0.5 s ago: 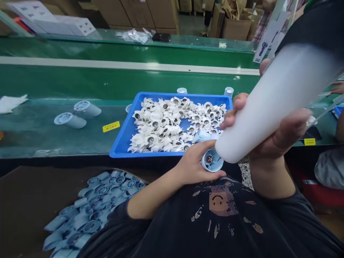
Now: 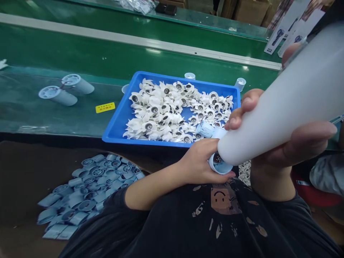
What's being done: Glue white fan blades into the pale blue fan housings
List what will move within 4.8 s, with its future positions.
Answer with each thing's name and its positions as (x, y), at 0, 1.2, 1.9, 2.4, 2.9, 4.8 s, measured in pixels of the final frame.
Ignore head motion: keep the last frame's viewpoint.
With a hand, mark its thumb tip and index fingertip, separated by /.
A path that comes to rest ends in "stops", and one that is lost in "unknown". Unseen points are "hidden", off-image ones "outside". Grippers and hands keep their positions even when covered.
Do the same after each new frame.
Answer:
white glue dispenser with green cap: (288, 100) (319, 60) stops
pale blue fan housing: (220, 163) (171, 124) (163, 124) (180, 149) (186, 150) hidden
white fan blade: hidden hidden (204, 96) (186, 147) hidden hidden
left hand: (237, 172)/(226, 158) (184, 127)/(178, 115) (174, 129)/(167, 111) (189, 154)/(188, 133) (193, 152)/(193, 132) (136, 87)/(130, 79)

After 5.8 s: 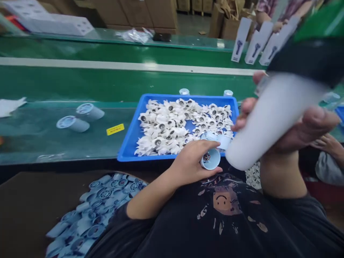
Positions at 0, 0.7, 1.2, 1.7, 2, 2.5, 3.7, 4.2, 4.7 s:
white glue dispenser with green cap: (285, 97) (278, 109) (276, 106) (260, 90) (260, 90) (260, 90) (260, 90) (260, 90) (295, 105)
pale blue fan housing: (210, 158) (221, 164) (221, 166) (155, 147) (166, 157) (163, 164) (191, 159) (177, 137) hidden
white fan blade: hidden hidden hidden hidden (166, 115) (159, 116) (191, 158) (179, 134) hidden
left hand: (221, 168)/(219, 146) (236, 169)/(228, 156) (230, 177)/(229, 147) (167, 149)/(145, 137) (172, 164)/(162, 143) (174, 173)/(167, 148) (204, 165)/(194, 146) (190, 142)/(181, 120) (187, 95)/(180, 83)

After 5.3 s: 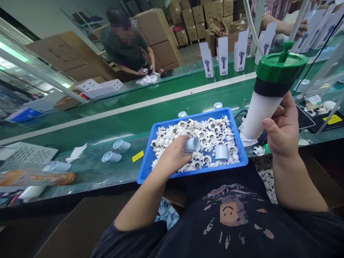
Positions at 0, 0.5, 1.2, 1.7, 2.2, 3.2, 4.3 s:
white glue dispenser with green cap: (269, 93) (251, 107) (238, 118) (246, 115) (262, 106) stops
pale blue fan housing: (192, 145) (211, 172) (215, 178) (214, 172) (184, 161) (181, 158) (187, 174)
left hand: (191, 154)/(193, 141) (214, 181)/(217, 158) (234, 183)/(224, 172) (228, 184)/(224, 159) (199, 165)/(195, 153) (198, 160)/(190, 147) (199, 171)/(196, 160)
right hand: (261, 121)/(278, 90) (251, 120)/(219, 108) (236, 92)/(206, 103) (239, 117)/(228, 97) (209, 137)/(207, 130) (200, 153)/(203, 148) (195, 173)/(191, 171)

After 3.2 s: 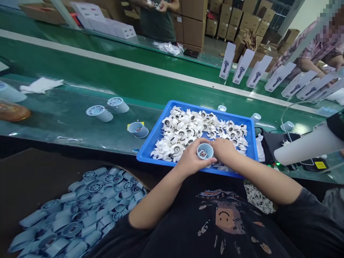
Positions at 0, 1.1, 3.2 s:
pale blue fan housing: (205, 153) (225, 175) hidden
left hand: (215, 160)/(209, 144) (220, 173)/(222, 161) unknown
right hand: (209, 153)/(212, 148) (216, 173)/(211, 169) (326, 152)/(314, 128)

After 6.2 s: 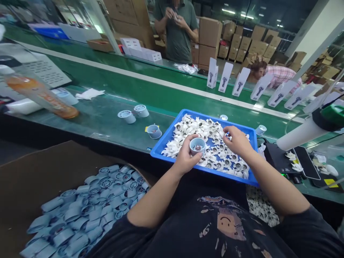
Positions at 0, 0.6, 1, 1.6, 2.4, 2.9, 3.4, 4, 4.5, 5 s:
white glue dispenser with green cap: (307, 129) (307, 129) (307, 129) (307, 129) (307, 129) (307, 129) (301, 133) (293, 138) (290, 144) (294, 148)
pale blue fan housing: (197, 147) (209, 176) (208, 179) (193, 153) (198, 112) hidden hidden hidden hidden hidden
pale blue fan housing: (154, 131) (154, 131) (154, 131) (154, 131) hidden hidden (150, 136) (234, 184) (237, 186) (227, 173)
white fan blade: (226, 135) (216, 175) (208, 166) (194, 151) hidden hidden hidden hidden hidden hidden
left hand: (203, 153)/(198, 136) (214, 184)/(221, 163) (215, 183)/(220, 166) (198, 159)/(199, 139) (201, 109)/(197, 104) unknown
right hand: (223, 137)/(221, 133) (219, 177)/(213, 172) (211, 178)/(207, 176) (252, 186)/(246, 183) (259, 191)/(254, 189) (254, 185)/(248, 184) unknown

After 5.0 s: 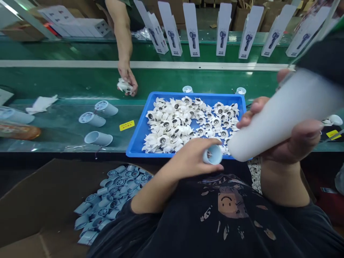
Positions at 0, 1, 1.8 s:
white glue dispenser with green cap: (290, 108) (282, 144) (312, 125)
pale blue fan housing: (213, 155) (182, 115) (183, 133)
left hand: (220, 165)/(217, 146) (185, 107)/(187, 110) (189, 135)/(187, 121)
right hand: (325, 120)/(277, 92) (338, 156)/(310, 107) (318, 133)/(302, 110)

